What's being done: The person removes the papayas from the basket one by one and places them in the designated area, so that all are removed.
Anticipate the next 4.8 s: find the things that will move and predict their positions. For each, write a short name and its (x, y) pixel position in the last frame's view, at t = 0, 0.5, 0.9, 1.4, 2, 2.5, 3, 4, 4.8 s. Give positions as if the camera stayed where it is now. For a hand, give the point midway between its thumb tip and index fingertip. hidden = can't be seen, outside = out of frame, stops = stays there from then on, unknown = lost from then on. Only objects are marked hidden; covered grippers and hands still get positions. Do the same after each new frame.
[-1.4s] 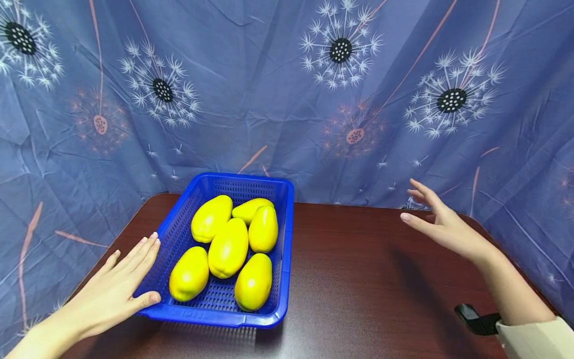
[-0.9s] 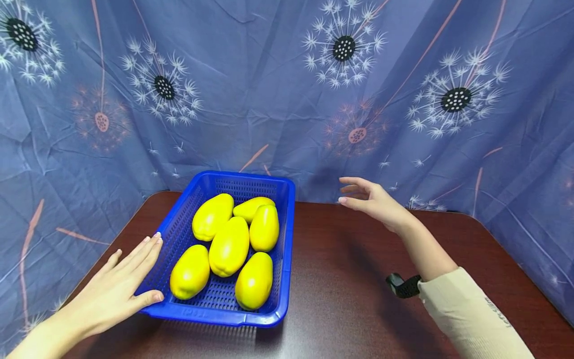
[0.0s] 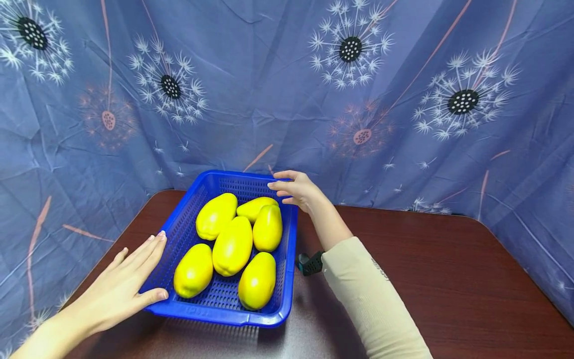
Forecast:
yellow papaya: (268, 228) (268, 228) (266, 232) (265, 235) (264, 235) (263, 233) (262, 216) (294, 193) (327, 215)
right hand: (276, 181) (267, 196) (270, 212) (261, 221) (264, 221) (261, 223) (265, 202) (306, 179) (337, 205)

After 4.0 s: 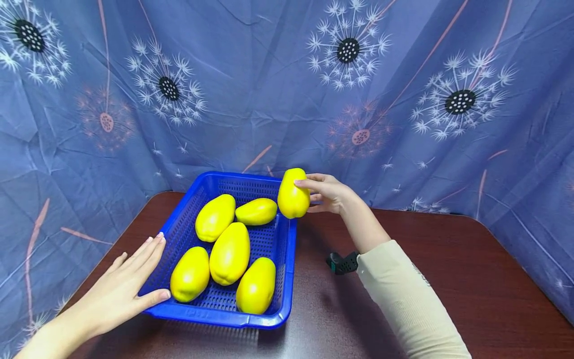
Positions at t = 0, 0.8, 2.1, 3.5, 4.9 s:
yellow papaya: (293, 193) (326, 215) (330, 221) stops
right hand: (305, 180) (336, 205) (340, 209) (354, 198) (263, 186)

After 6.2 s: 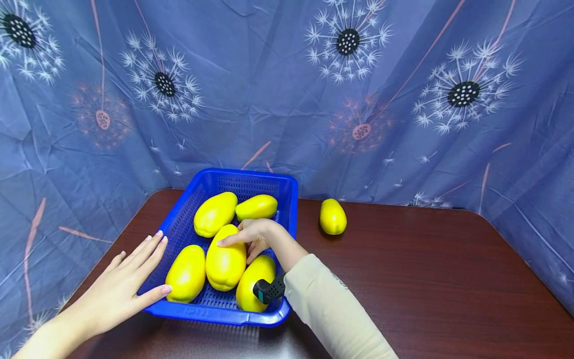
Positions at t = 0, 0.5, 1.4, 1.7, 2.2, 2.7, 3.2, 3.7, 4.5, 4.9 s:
large yellow papaya: (226, 257) (225, 257) (216, 249) (215, 238) (239, 211) (276, 193) (304, 193) (327, 192) (362, 199) (368, 207)
right hand: (232, 243) (230, 242) (227, 227) (228, 214) (251, 191) (290, 173) (319, 176) (341, 177) (372, 183) (379, 192)

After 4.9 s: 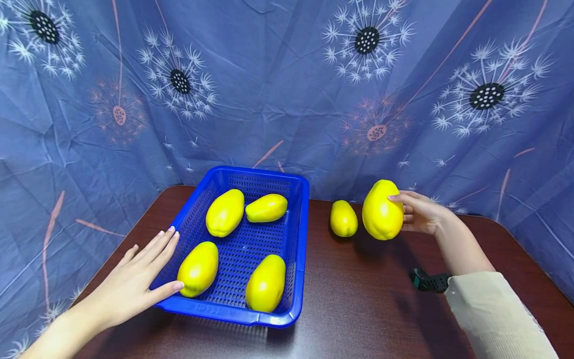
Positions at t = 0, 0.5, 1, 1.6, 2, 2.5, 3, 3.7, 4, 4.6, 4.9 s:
large yellow papaya: (383, 210) (383, 220) (381, 227) (377, 222) stops
right hand: (393, 195) (393, 206) (390, 213) (386, 210) (389, 208) (390, 207) (397, 190) (330, 175) (301, 179) (255, 188) (238, 196)

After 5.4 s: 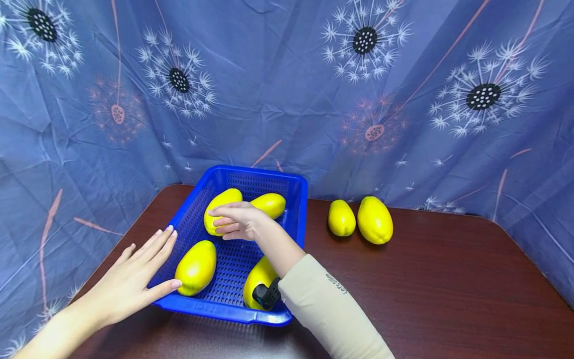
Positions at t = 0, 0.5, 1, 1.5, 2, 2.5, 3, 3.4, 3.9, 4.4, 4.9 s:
yellow papaya: (196, 267) (196, 267) (195, 269) (195, 269) (191, 265) (194, 248) (213, 220) (235, 203) (264, 196) (301, 193) (343, 190)
right hand: (216, 212) (216, 236) (209, 257) (202, 262) (199, 256) (204, 234) (223, 205) (246, 188) (277, 181) (313, 177) (356, 176)

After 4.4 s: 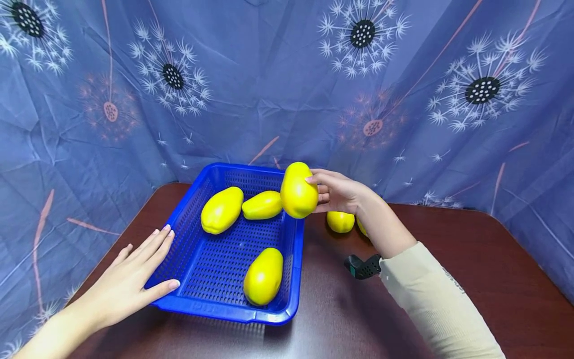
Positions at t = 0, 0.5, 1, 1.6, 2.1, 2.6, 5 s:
yellow papaya: (299, 190) (341, 187) (376, 189) (421, 197) (429, 212) (418, 227) hidden
right hand: (311, 174) (354, 173) (391, 176) (440, 188) (450, 205) (436, 219) unknown

